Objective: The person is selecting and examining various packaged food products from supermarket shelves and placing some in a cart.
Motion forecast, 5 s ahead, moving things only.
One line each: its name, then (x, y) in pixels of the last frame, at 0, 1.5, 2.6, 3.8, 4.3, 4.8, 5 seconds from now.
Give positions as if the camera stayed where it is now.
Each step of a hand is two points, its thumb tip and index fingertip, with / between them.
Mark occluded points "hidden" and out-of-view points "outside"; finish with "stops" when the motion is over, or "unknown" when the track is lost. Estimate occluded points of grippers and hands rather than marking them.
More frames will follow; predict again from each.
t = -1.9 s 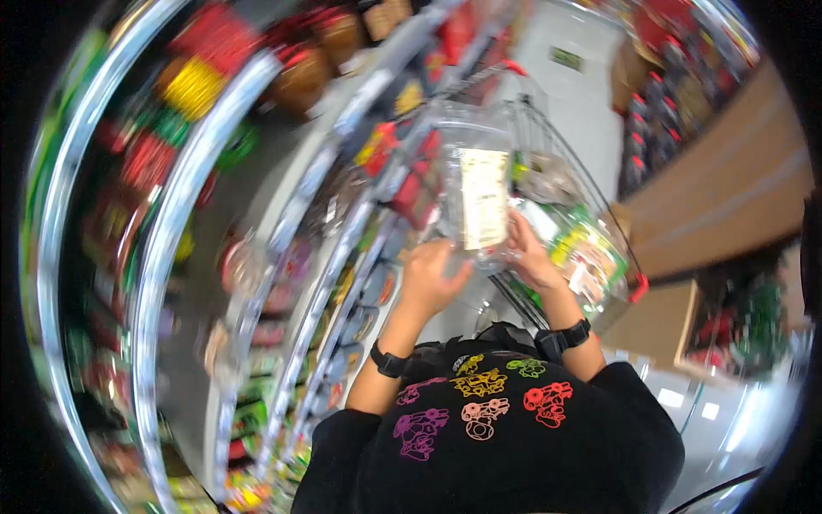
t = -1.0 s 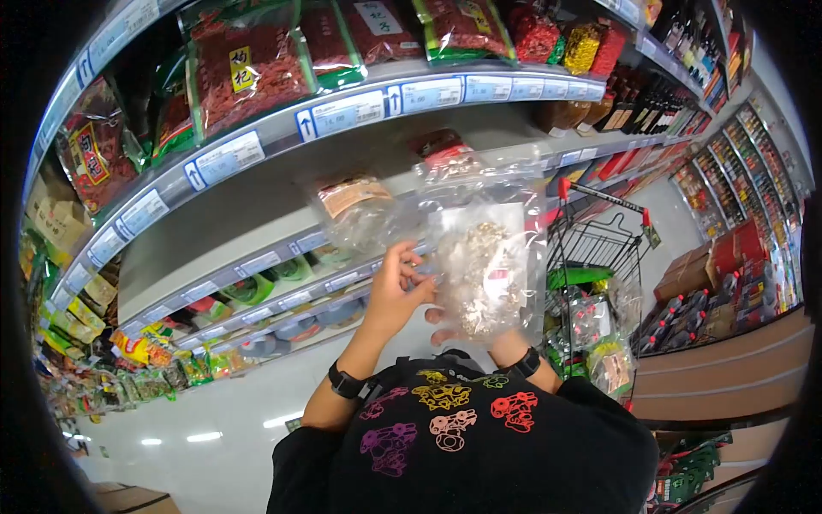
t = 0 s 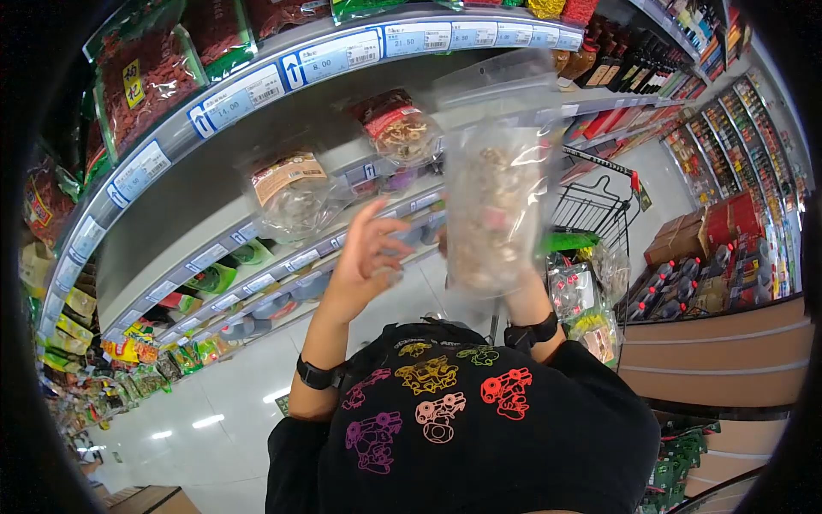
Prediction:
clear herbal tea pouch with cream label: (497, 186) (421, 169) (382, 220) (188, 258) (190, 249) stops
left hand: (404, 270)/(389, 206) (403, 260)/(405, 199) (341, 333)/(354, 260) (165, 296)/(185, 272) (223, 308)/(242, 297) (472, 301)/(478, 307) (532, 303)/(532, 307)
right hand: (493, 210)/(448, 202) (712, 380)/(650, 440) (536, 231)/(493, 210) (215, 273)/(216, 273) (257, 290)/(253, 286) (527, 303)/(520, 305) (565, 319)/(559, 319)

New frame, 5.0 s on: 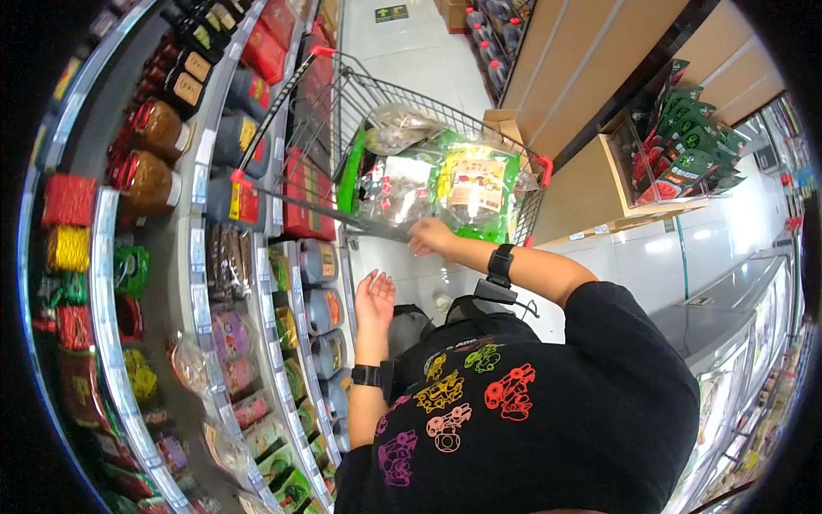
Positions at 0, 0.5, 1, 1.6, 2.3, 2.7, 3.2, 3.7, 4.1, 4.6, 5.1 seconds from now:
clear chrysanthemum tea bag pouch with peach label: (396, 189) (396, 189) (403, 185) (435, 172) (310, 330) (297, 460) (312, 492) (297, 486) (299, 484) (342, 472) (346, 478)
left hand: (367, 277)/(375, 273) (381, 206)/(366, 193) (377, 178)/(369, 185) (438, 208)/(432, 210) (375, 408)/(353, 391) (338, 503)/(323, 505) outside outside/(315, 512) outside/(315, 503) outside/(336, 513) outside/(343, 510)
right hand: (411, 231)/(411, 233) (410, 217)/(430, 219) (409, 205)/(412, 215) (438, 193)/(404, 205) (325, 357)/(292, 371) (300, 489)/(286, 489) (316, 510)/(300, 496) outside/(317, 501) outside/(316, 494) (346, 486)/(334, 483) outside/(337, 502)

